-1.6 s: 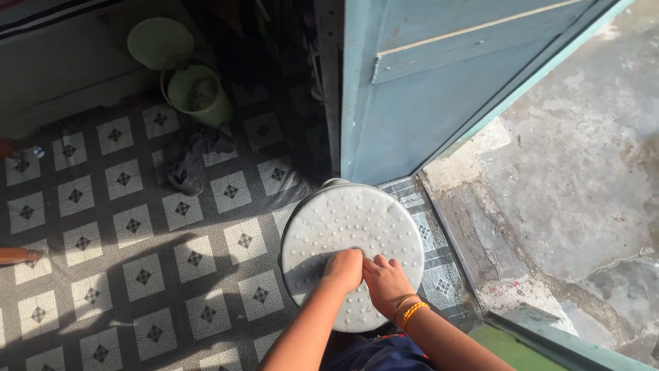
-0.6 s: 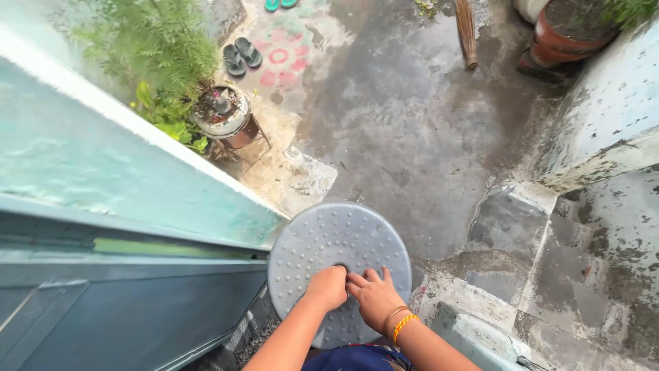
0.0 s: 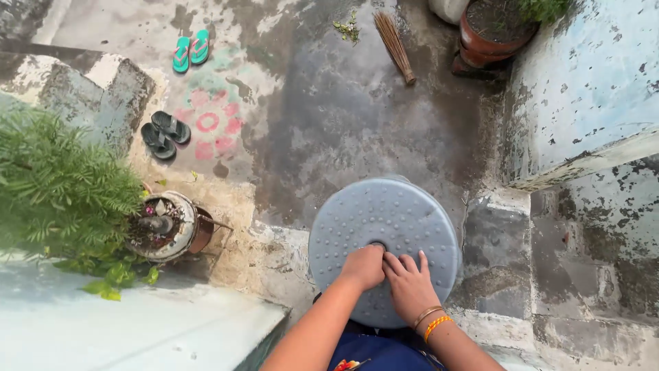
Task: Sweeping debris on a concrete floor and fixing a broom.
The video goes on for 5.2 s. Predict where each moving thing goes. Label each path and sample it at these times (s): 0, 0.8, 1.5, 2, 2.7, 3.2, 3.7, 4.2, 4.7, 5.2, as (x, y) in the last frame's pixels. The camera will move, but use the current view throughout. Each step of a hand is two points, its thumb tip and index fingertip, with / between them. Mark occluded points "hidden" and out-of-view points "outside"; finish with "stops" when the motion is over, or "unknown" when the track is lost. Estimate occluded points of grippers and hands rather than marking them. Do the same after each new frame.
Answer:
grey round plastic stool: (383, 250) (341, 137) (346, 152) (338, 146) (367, 149) stops
brown stick hand broom: (394, 47) (394, 47) (394, 47) (394, 47) (394, 47) (394, 47) (401, 55) (441, 115) (424, 187) (412, 187)
left hand: (378, 271)/(379, 265) (354, 132)/(346, 125) (354, 148)/(348, 146) (355, 120)/(366, 115) (393, 78)/(400, 76) (405, 73)/(406, 75) (412, 73)/(416, 73) (426, 120)/(418, 124) (406, 174)/(408, 180) (407, 171)/(405, 173)
right hand: (395, 294)/(383, 267) (378, 139)/(375, 122) (364, 131)/(381, 117) (365, 138)/(374, 128) (395, 98)/(401, 94) (407, 103)/(421, 97) (404, 90)/(412, 89) (418, 126)/(415, 132) (396, 171)/(397, 186) (388, 168)/(391, 192)

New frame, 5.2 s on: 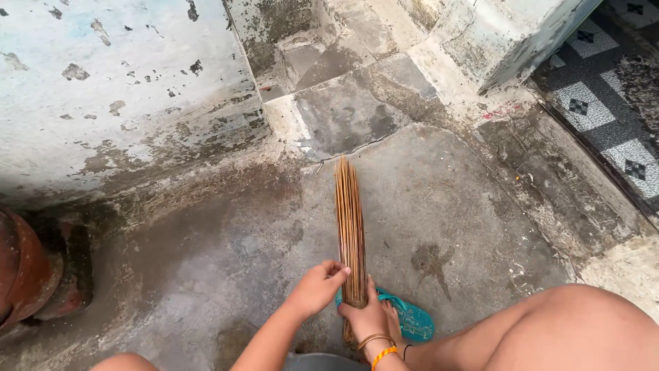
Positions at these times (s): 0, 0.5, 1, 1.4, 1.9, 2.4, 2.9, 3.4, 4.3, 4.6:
brown stick hand broom: (351, 247) (375, 240) (524, 215) (450, 254) (402, 229) (386, 245) (370, 287) (362, 296) (386, 293) (399, 303)
left hand: (344, 269)/(340, 272) (302, 300)/(295, 276) (324, 259)/(315, 246) (325, 267)/(314, 255) (316, 275)/(305, 260) (308, 283)/(301, 268) (286, 328)/(277, 306) (317, 305)/(317, 284) (289, 304)/(291, 295) (291, 305)/(287, 294)
right hand: (340, 309)/(373, 277) (346, 292)/(387, 273) (489, 244)/(521, 241) (445, 314)/(479, 287) (413, 291)/(436, 254) (391, 302)/(416, 269) (369, 338)/(393, 307) (357, 345)/(387, 312) (482, 365)/(454, 302) (522, 328)/(462, 286)

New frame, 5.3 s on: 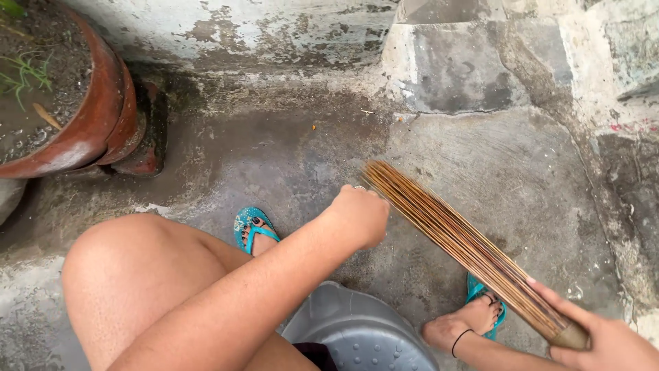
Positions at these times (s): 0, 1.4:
left hand: (375, 233)/(372, 219) (376, 264)/(382, 239)
right hand: (554, 350)/(540, 284) (456, 287)/(482, 274)

